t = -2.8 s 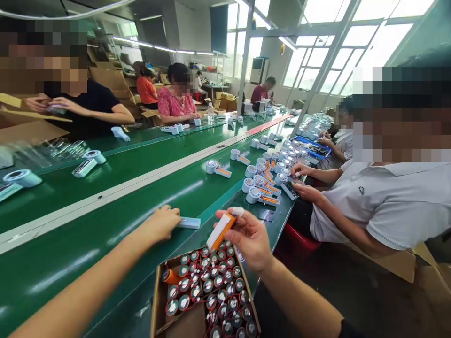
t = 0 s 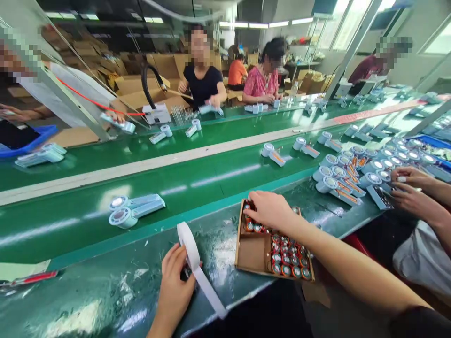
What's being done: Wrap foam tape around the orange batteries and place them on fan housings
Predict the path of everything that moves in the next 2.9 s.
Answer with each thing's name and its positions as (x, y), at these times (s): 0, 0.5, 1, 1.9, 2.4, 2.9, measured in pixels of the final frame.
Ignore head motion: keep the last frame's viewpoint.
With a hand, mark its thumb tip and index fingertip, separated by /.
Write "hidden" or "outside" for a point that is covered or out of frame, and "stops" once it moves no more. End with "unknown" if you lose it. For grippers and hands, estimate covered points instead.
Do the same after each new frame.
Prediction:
white foam tape roll: (189, 246) (206, 237) (224, 227) (195, 257) (177, 275) hidden
orange battery: hidden (273, 196) (294, 208) (351, 179) (326, 174) (309, 171)
light blue fan housing: (135, 203) (135, 203) (135, 203) (157, 200) (166, 199) (241, 174)
right hand: (249, 211)/(254, 206) (277, 190)/(272, 187) (281, 215)/(284, 195) (344, 188)/(333, 180) unknown

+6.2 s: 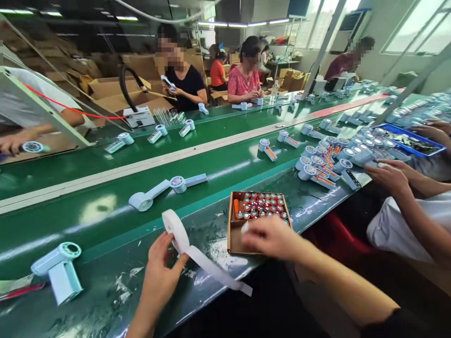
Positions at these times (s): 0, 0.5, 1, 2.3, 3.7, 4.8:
white foam tape roll: (176, 232) (208, 225) hidden (175, 258) (171, 279) (177, 255)
orange battery: (236, 206) (255, 198) (279, 187) (309, 185) (254, 167) (270, 159)
light blue fan housing: (187, 182) (187, 182) (187, 182) (210, 172) (249, 162) (265, 155)
left hand: (187, 247)/(177, 231) (209, 251)/(205, 234) unknown
right hand: (238, 246)/(240, 243) (232, 208)/(236, 210) (274, 193)/(274, 185) (310, 191)/(321, 178) (252, 183)/(250, 176) outside/(229, 335)

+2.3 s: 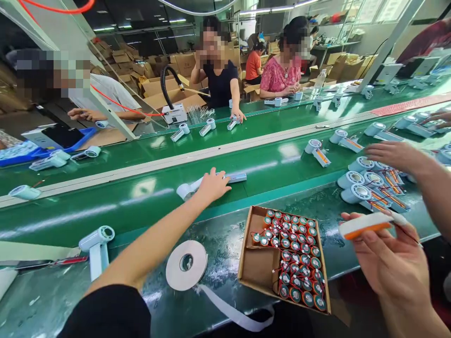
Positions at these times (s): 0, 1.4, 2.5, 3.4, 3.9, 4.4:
white foam tape roll: (187, 264) (181, 285) (184, 273) (216, 278) (218, 270) (220, 262)
orange battery: (366, 225) (283, 180) (307, 174) stops
light blue fan housing: (231, 177) (278, 173) (300, 167) stops
left hand: (227, 188)/(228, 183) (177, 311)/(185, 285) (176, 303)/(177, 288) (208, 310)/(215, 294) unknown
right hand: (368, 235)/(389, 219) (278, 199)/(276, 190) outside (260, 241)/(246, 241) (250, 228)/(249, 220) (285, 224)/(280, 218)

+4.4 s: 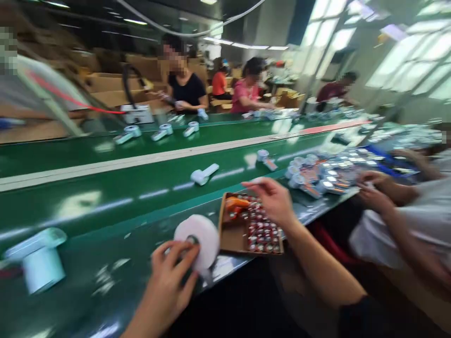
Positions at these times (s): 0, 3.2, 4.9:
white foam tape roll: (197, 241) (171, 243) hidden
orange battery: (238, 202) (298, 194) hidden
light blue fan housing: (204, 175) (204, 175) (238, 173)
left hand: (188, 272)/(200, 251) (228, 181)/(226, 170) (245, 167)/(241, 171)
right hand: (247, 191)/(243, 190) (304, 193)/(306, 191) (240, 179)/(240, 178)

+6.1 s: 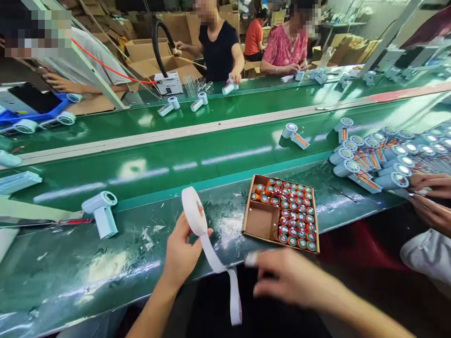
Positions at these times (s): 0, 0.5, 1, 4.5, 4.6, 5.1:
white foam tape roll: (195, 211) (224, 228) (222, 220) (200, 215) (200, 215) (190, 229)
orange battery: hidden hidden (269, 206) (321, 164) (290, 149) (296, 146)
light blue fan housing: (18, 182) (18, 182) (18, 182) (246, 151) (247, 150) (243, 148)
left hand: (210, 227)/(205, 208) (233, 251)/(235, 234) (213, 236)/(224, 226) (239, 153)/(241, 154) (241, 151)/(241, 152) (247, 141)/(248, 143)
right hand: (253, 271)/(250, 268) (256, 213)/(257, 213) (277, 203)/(276, 183) (306, 152)/(309, 140) (291, 148)/(293, 139) (246, 154)/(248, 151)

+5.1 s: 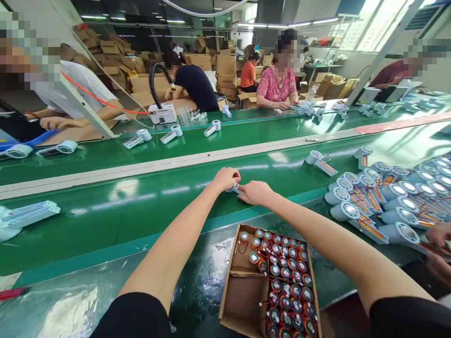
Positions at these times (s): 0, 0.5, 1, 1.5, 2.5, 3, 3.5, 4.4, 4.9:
white foam tape roll: outside outside (166, 332) (178, 294) (222, 324) (147, 324) (147, 324) hidden hidden
orange battery: (292, 196) (298, 192) (304, 188) stops
orange battery: (244, 238) (244, 238) (244, 238) (255, 243) hidden hidden (315, 205) hidden hidden
light blue fan housing: (235, 189) (261, 186) (298, 183) stops
light blue fan housing: (25, 215) (25, 215) (25, 215) (25, 215) (25, 215) (40, 233) (237, 202) (263, 197) (263, 189)
left hand: (240, 179)/(240, 181) (146, 324)/(153, 295) outside/(166, 324) (184, 317)/(183, 287) outside (71, 236)/(75, 236) (221, 201)/(227, 202) (260, 191)/(257, 192) (248, 200)/(249, 190)

